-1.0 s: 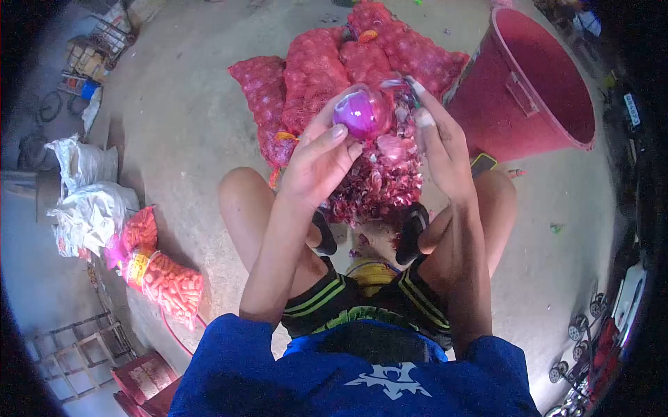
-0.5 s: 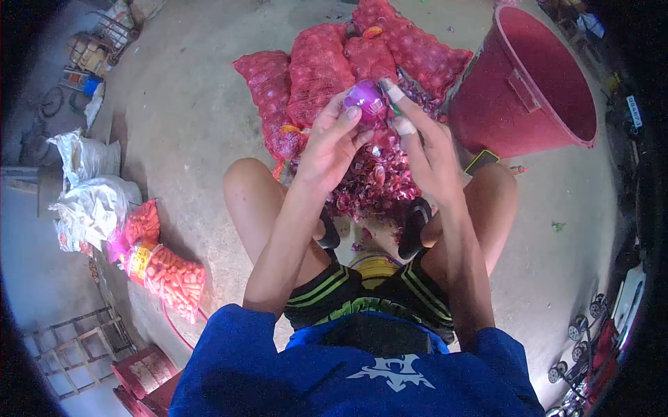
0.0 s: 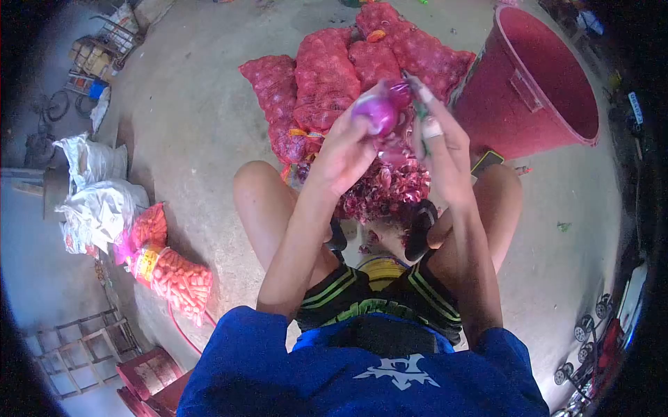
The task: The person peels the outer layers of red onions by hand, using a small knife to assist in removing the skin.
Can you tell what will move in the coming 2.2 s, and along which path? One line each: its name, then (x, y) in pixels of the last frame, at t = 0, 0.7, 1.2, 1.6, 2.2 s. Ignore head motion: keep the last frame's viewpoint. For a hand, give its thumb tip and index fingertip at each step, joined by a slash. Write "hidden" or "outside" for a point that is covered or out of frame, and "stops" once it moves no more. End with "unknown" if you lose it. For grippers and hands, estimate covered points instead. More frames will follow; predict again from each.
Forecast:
red onion: (375, 114) (367, 108) (389, 130) (357, 100) (352, 95)
small green-handled knife: (419, 104) (441, 108) (475, 99) (446, 103) (410, 103)
left hand: (364, 118)/(382, 86) (375, 131)/(358, 85) (396, 160)/(383, 100) (362, 117)/(341, 77) (345, 106)/(333, 74)
right hand: (427, 118)/(418, 82) (424, 125)/(432, 113) (435, 99)/(460, 70) (414, 115)/(418, 86) (423, 119)/(416, 89)

